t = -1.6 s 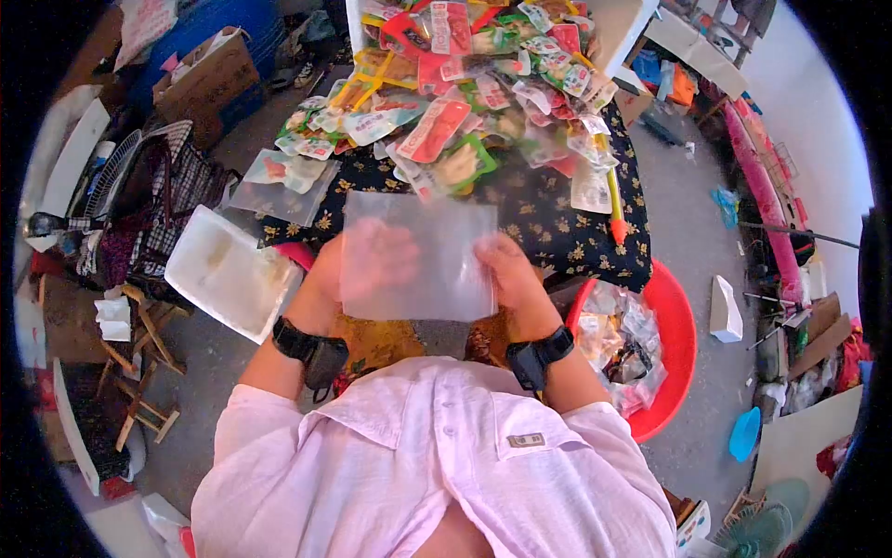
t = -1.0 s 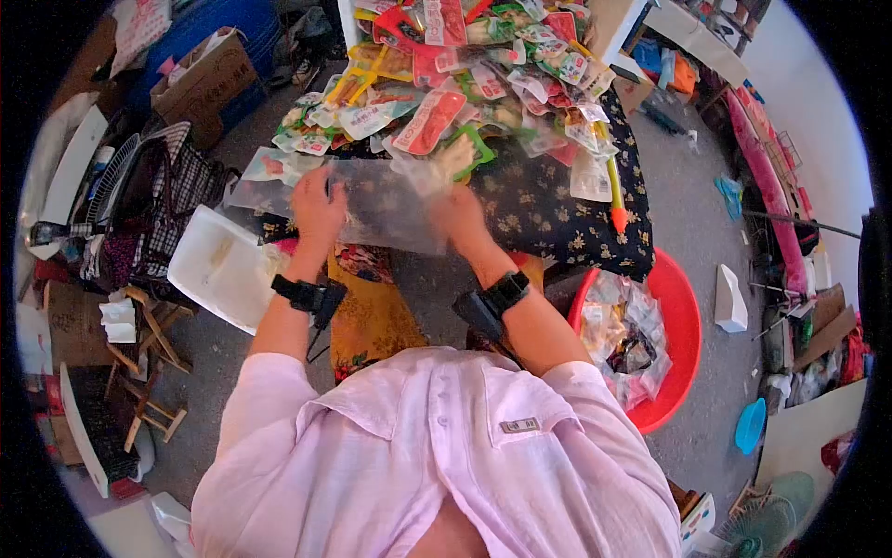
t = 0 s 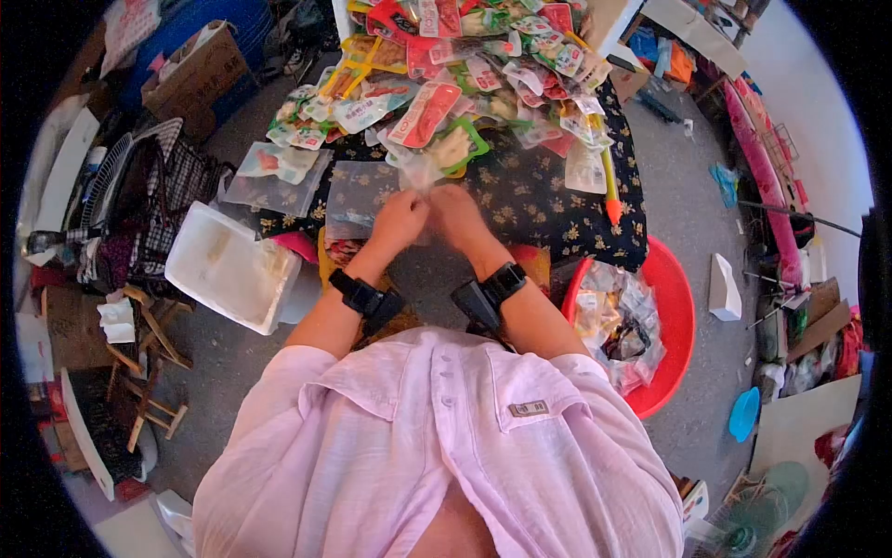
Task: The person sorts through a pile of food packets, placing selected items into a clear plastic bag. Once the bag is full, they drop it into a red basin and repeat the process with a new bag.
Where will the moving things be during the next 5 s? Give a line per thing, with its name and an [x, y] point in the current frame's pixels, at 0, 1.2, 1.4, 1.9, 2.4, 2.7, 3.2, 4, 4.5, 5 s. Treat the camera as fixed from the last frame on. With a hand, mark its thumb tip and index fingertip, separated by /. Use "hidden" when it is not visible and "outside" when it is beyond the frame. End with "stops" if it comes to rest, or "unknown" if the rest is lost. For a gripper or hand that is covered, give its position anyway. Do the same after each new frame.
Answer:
clear plastic zip bag: [378, 201] [365, 182] [370, 184] [373, 184] [376, 184] [378, 189] [372, 190] [362, 180] stops
green-bordered food packet: [449, 151] [468, 163] [509, 176] [482, 198] [462, 217] [428, 191] [414, 187] [386, 180] [376, 173] [373, 175]
red and white sausage packet: [425, 113] [425, 113] [425, 113] [425, 113] [425, 113] [425, 113] [425, 113] [425, 113] [425, 113] [431, 146]
left hand: [425, 205]/[418, 205] [408, 201]/[401, 180] [422, 202]/[418, 187] [427, 198]/[421, 194] [428, 199]/[425, 197] [435, 204]/[431, 199] [433, 205]/[430, 200] [413, 200]/[413, 192] [410, 203]/[408, 195] [409, 202]/[404, 196]
right hand: [429, 196]/[426, 201] [473, 188]/[484, 179] [520, 190]/[532, 178] [509, 208]/[505, 201] [490, 209]/[484, 206] [458, 195]/[453, 193] [457, 203]/[458, 202] [428, 194]/[425, 195] [426, 186]/[424, 186] [461, 149]/[471, 143]

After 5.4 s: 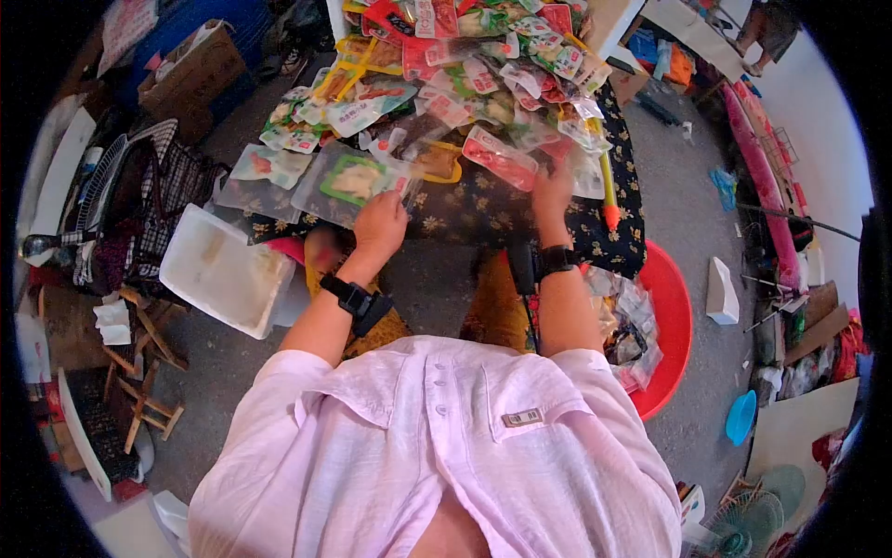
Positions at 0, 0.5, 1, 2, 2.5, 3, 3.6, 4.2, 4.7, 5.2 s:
green-bordered food packet: hidden hidden hidden hidden hidden hidden hidden [291, 95] [364, 164] [442, 213]
yellow-bordered meat packet: hidden hidden hidden [381, 59] [406, 115] [409, 147] stops
left hand: [399, 205]/[394, 205] [399, 204]/[395, 202] [384, 173]/[378, 166] [306, 113]/[299, 98] [345, 133]/[345, 105] [333, 103]/[325, 88] [301, 104]/[297, 101] [273, 112]/[268, 112] [354, 191]/[360, 178] [434, 253]/[438, 246]
right hand: [542, 163]/[550, 159] [466, 163]/[472, 159] [502, 180]/[506, 176] [500, 181]/[505, 173] [502, 182]/[504, 174] [500, 181]/[504, 173] [500, 180]/[505, 172] [501, 180]/[506, 174] [456, 212]/[458, 202] [467, 229]/[469, 222]

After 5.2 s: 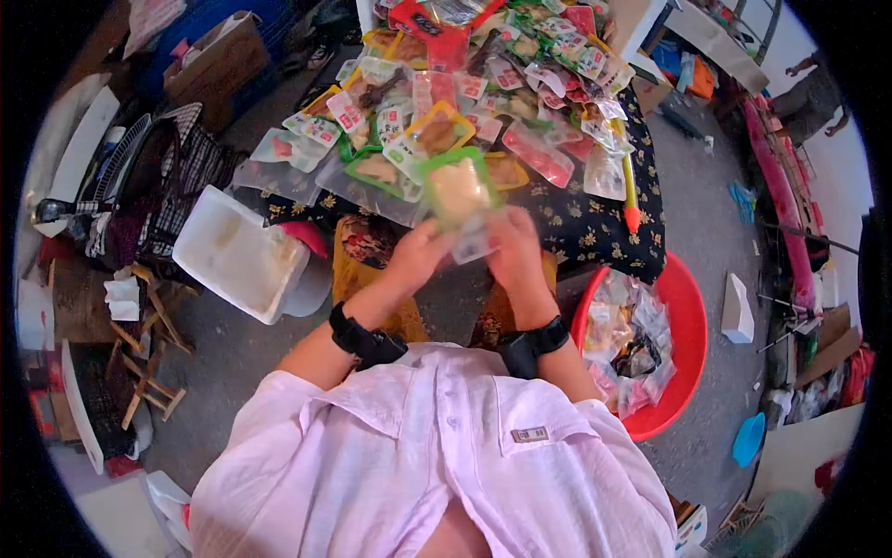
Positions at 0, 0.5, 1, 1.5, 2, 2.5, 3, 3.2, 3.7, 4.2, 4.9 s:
clear plastic zip bag: [372, 181] [373, 184] [375, 188] [384, 193] [388, 193] [381, 193] [381, 182] [382, 183] [386, 193] stops
green-bordered food packet: [461, 199] [477, 213] [452, 217] [402, 202] [384, 197] [375, 195] stops
left hand: [452, 240]/[456, 234] [422, 208]/[416, 209] [430, 216]/[424, 215] [439, 229]/[432, 228] [432, 230]/[431, 218] [418, 234]/[422, 206] [423, 221]/[428, 195] [425, 231]/[428, 197] [426, 248]/[430, 202] [427, 248]/[427, 200] [382, 260]/[374, 232]
right hand: [486, 217]/[489, 211] [505, 224]/[504, 216] [480, 217]/[476, 209] [458, 223]/[456, 221] [435, 207]/[430, 205] [422, 214]/[421, 217] [443, 193]/[438, 195] [460, 195]/[456, 195] [511, 187]/[505, 182] [545, 190]/[545, 185] [578, 155]/[577, 153]

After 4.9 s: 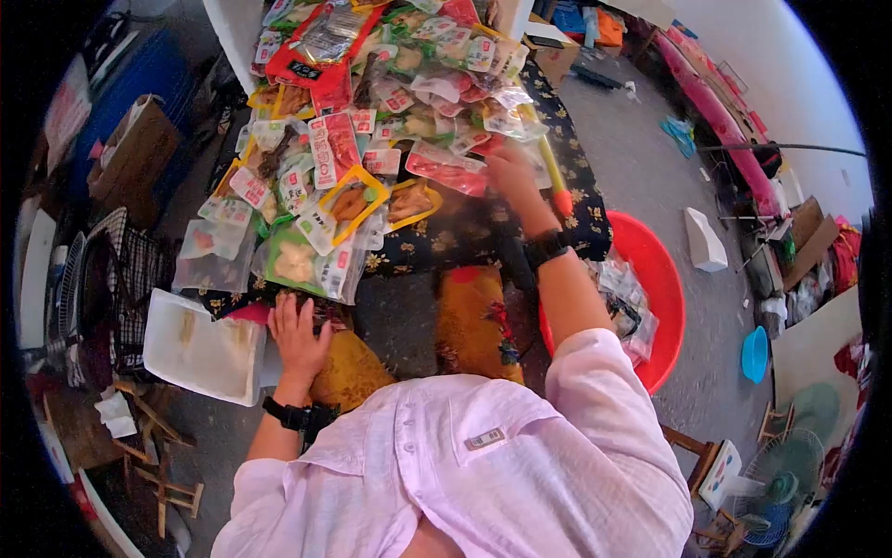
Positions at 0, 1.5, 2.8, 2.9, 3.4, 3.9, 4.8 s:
left hand: [325, 326]/[307, 303] [319, 319]/[306, 299] [315, 311]/[303, 291] stops
right hand: [487, 159]/[486, 156] [426, 143]/[423, 141] [385, 49]/[391, 41] [384, 51]/[392, 37] [369, 59]/[384, 37] [367, 57]/[392, 36] [361, 66]/[361, 38]

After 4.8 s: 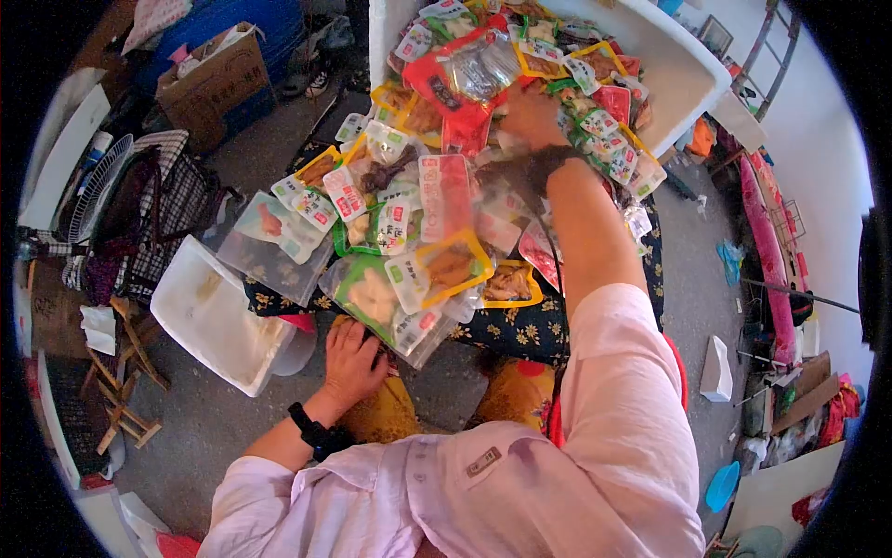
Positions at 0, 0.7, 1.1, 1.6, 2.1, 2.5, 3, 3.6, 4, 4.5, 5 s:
clear plastic zip bag: [386, 306] [386, 306] [386, 306] [386, 306] [386, 307] [394, 313] [399, 318] [408, 323] [404, 320] [398, 316] [391, 342]
green-bordered food packet: [382, 301] [382, 301] [382, 301] [382, 301] [374, 302] [380, 310] [383, 314] [381, 320] [384, 321] hidden hidden
green-bordered food packet: hidden [565, 100] [534, 261] [471, 410] [501, 372] [499, 365] [503, 359] [459, 333] [441, 337] [437, 359] [432, 383]
large red and silver pouch: [470, 73] [468, 115] stops
left hand: [381, 359]/[376, 337] [382, 365]/[377, 349] [403, 378]/[392, 355] [451, 415]/[455, 401] [437, 358]/[436, 331] [445, 353]/[441, 340] [450, 355]/[443, 347] [458, 369]/[452, 363] [456, 371]/[450, 367] [441, 386]/[431, 383] [452, 411]/[450, 394]
right hand: [509, 118]/[520, 87] [556, 103]/[560, 94] [549, 260]/[545, 240] [507, 401]/[501, 384] [537, 382]/[534, 378] [530, 373]/[529, 368] [535, 369]/[534, 361] [481, 345]/[480, 337] [454, 352]/[453, 346] [462, 350]/[448, 347] [456, 367]/[436, 363]

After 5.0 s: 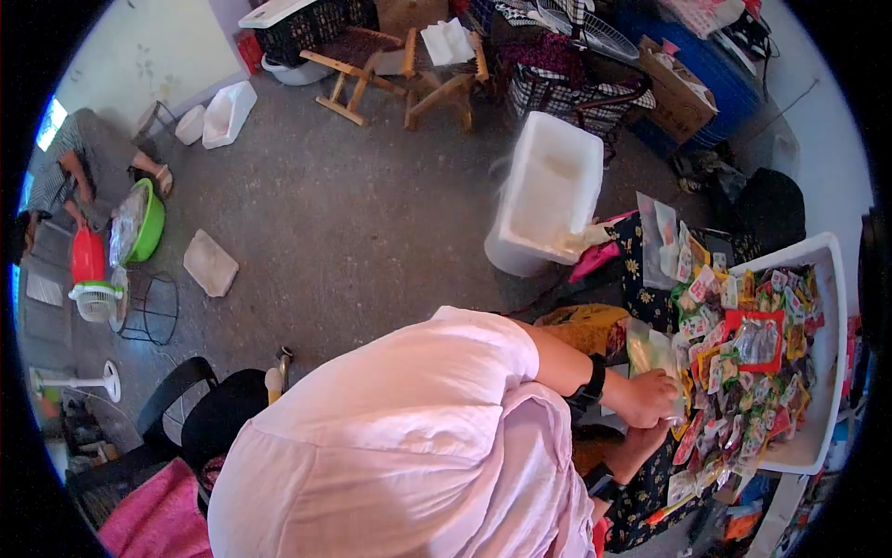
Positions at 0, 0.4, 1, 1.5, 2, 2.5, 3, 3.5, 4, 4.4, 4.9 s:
clear plastic zip bag: [652, 360] [659, 402] [594, 555] hidden hidden hidden hidden hidden hidden hidden hidden
green-bordered food packet: [664, 400] [664, 404] [597, 544] hidden hidden hidden hidden hidden hidden hidden hidden
left hand: [654, 420]/[660, 414] [642, 466]/[646, 459] [585, 385]/[594, 379] [587, 348]/[596, 334] [391, 164]/[390, 156] [380, 140]/[379, 137] [648, 274]/[656, 259] [664, 360]/[678, 346] [610, 288]/[615, 279] [559, 272]/[559, 265] [526, 271]/[525, 263]
right hand: [667, 409]/[663, 396] [661, 444]/[666, 432] outside outside [579, 554]/[576, 551] [631, 522]/[635, 521] [623, 475]/[626, 474] stops

